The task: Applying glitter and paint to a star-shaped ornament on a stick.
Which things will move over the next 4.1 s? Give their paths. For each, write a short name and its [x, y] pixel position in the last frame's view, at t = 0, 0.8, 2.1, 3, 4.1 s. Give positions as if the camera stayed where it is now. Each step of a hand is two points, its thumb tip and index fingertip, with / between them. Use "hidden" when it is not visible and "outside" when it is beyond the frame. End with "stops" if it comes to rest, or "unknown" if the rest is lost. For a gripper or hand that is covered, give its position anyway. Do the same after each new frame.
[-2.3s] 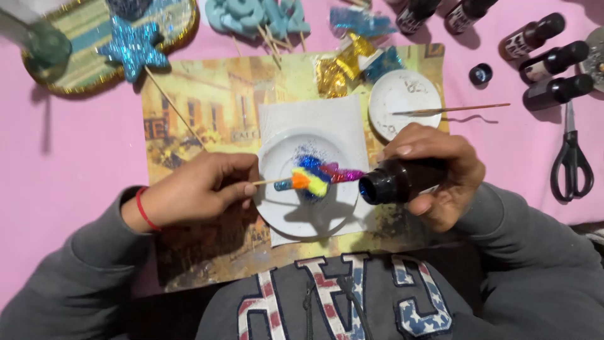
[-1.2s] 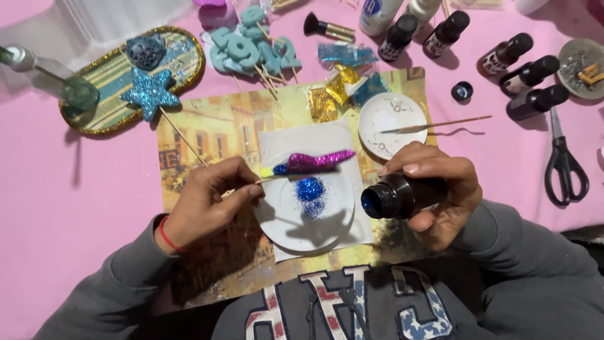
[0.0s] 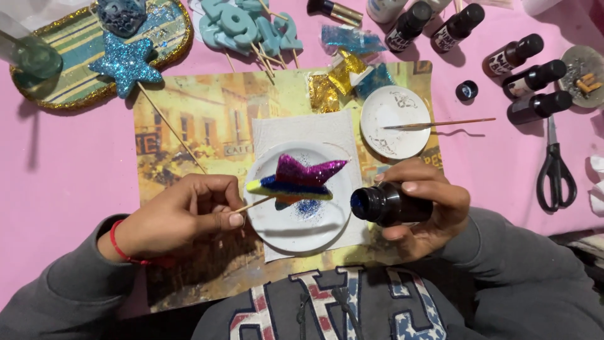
dark bottle of blue glitter: [393, 204] [372, 207] [373, 200] stops
left hand: [240, 223]/[233, 223] [243, 233]/[236, 229] [246, 230]/[239, 229] stops
right hand: [388, 229]/[414, 188] [364, 231]/[390, 192] [365, 223]/[377, 179] [368, 224]/[377, 178] [368, 223]/[385, 178]

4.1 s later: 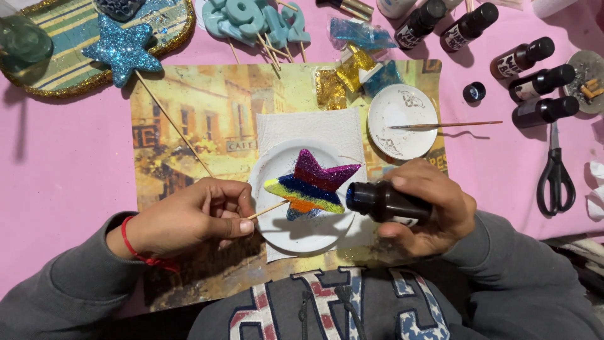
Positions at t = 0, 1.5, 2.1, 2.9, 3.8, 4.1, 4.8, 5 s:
dark bottle of blue glitter: [389, 203] [389, 205] [389, 206] [391, 207] [403, 214] [403, 216] [383, 216] [384, 216]
left hand: [251, 232]/[244, 231] [250, 231]/[243, 229] [249, 231]/[242, 229] [249, 232]/[242, 232] [241, 222]/[236, 225] [242, 224]/[238, 226] [244, 234]/[239, 234] [243, 234]/[238, 233]
right hand: [378, 227]/[400, 183] [383, 226]/[394, 182] [386, 227]/[396, 182] [388, 231]/[408, 184] [412, 236]/[420, 185] [410, 239]/[420, 188] [380, 245]/[392, 195] [380, 244]/[394, 193]

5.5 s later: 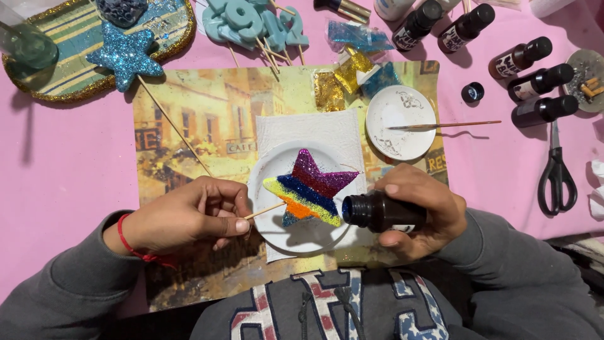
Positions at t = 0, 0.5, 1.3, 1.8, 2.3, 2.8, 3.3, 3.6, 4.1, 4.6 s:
rainbow glitter star on a stick: [308, 188] [300, 174] [292, 196] [294, 193] [292, 185] [301, 192] [306, 201] [304, 217] [297, 225] [305, 217]
dark bottle of blue glitter: [385, 212] [399, 212] [406, 216] [410, 216] [411, 217] [412, 211] [412, 210] [414, 210] [417, 213] [380, 210]
left hand: [244, 232]/[239, 231] [240, 220]/[238, 221] [201, 234]/[208, 226] [218, 221]/[211, 222] [209, 217]/[205, 217] [218, 222]/[217, 218] [222, 228]/[219, 225] [221, 220]/[219, 215] [227, 213]/[228, 211] [231, 227]/[227, 227]
right hand: [380, 238]/[394, 190] [405, 238]/[415, 191] [414, 242]/[426, 190] [420, 244]/[432, 191] [419, 245]/[434, 191] [425, 238]/[436, 185] [423, 236]/[435, 184] [425, 236]/[438, 184] [427, 239]/[441, 187] [376, 231]/[389, 187]

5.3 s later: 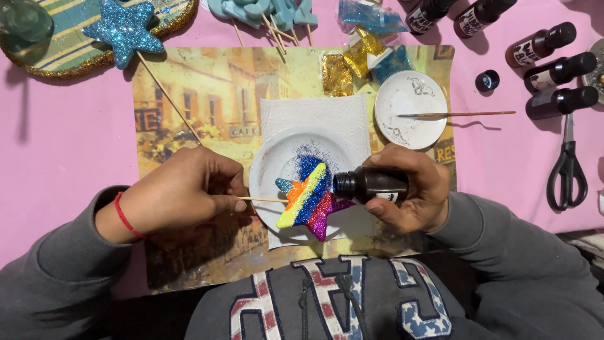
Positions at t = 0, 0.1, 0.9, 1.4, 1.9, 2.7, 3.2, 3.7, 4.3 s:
rainbow glitter star on a stick: [311, 200] [311, 200] [312, 201] [306, 199] [289, 183] [294, 188] [293, 176] [299, 173] [299, 149]
dark bottle of blue glitter: [372, 185] [370, 185] [372, 187] [398, 187] [428, 193] [464, 217] [486, 234] [537, 245] [514, 165]
left hand: [234, 208]/[231, 210] [234, 208]/[231, 209] [235, 208]/[235, 210] [226, 207]/[224, 210] [210, 194]/[211, 190] [208, 200]/[213, 199] [204, 194]/[213, 186] [219, 189]/[220, 182] [226, 198]/[232, 194]
right hand: [369, 203]/[379, 161] [364, 203]/[370, 165] [368, 203]/[375, 165] [393, 199]/[404, 154] [410, 194]/[423, 146] [413, 195]/[427, 144] [414, 193]/[427, 140] [451, 173]/[425, 131] [461, 158]/[490, 143]

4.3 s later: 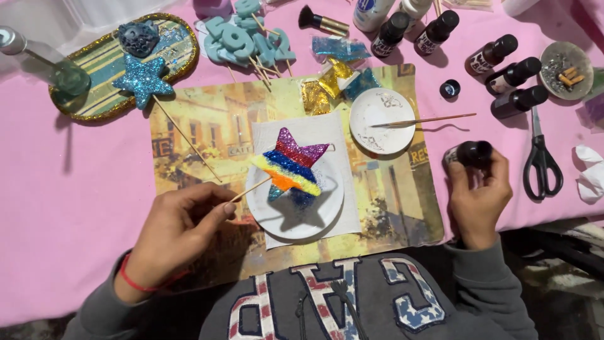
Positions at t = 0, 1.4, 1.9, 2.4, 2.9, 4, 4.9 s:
rainbow glitter star on a stick: [291, 164] [293, 169] [300, 160] [304, 170] [304, 174] [313, 170] [298, 152]
dark bottle of blue glitter: [468, 155] [469, 138] stops
black-handled scissors: [540, 156] [567, 170] [328, 235] [312, 213] [311, 215] [313, 222] [439, 197]
left hand: [228, 210]/[234, 206] [226, 216]/[232, 204] [241, 211]/[242, 212] [244, 220]/[250, 219] [245, 223]/[252, 219] [258, 225]/[265, 230] [235, 201]/[244, 205]
right hand: [453, 165]/[478, 148] [563, 188]/[570, 177] [368, 252]/[362, 231] [342, 231]/[338, 208] [339, 233]/[335, 210] [341, 240]/[336, 219] [455, 207]/[447, 197]

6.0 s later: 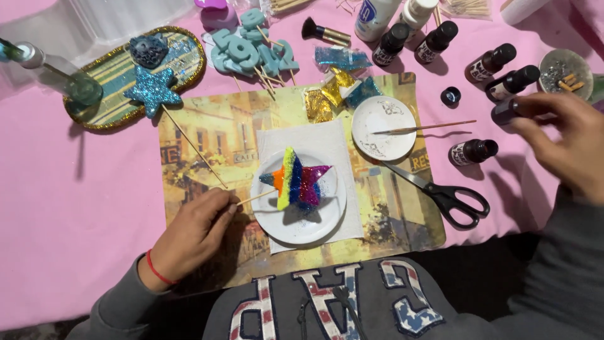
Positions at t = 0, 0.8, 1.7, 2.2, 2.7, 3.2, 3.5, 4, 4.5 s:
rainbow glitter star on a stick: [295, 179] [291, 167] [292, 169] [281, 144] [306, 172] [299, 162] [290, 152] [242, 128] [232, 128]
dark bottle of blue glitter: [472, 152] [472, 152] [467, 154] [468, 155] [447, 162] [437, 166] stops
small black bottle cap: [450, 95] [506, 137] [489, 146] [484, 150] [466, 156] [458, 159] stops
left hand: [232, 211]/[236, 207] [230, 199]/[229, 202] [230, 200]/[228, 202] [227, 189]/[227, 189] [246, 207]/[243, 209] [246, 198]/[243, 192] [236, 192]/[231, 189] [198, 178]/[197, 172] [192, 177]/[191, 171]
right hand: [514, 124]/[523, 100] [509, 148]/[519, 126] [478, 151]/[482, 132] [462, 154]/[477, 135] [443, 166]/[451, 137] [441, 171]/[446, 144] stops

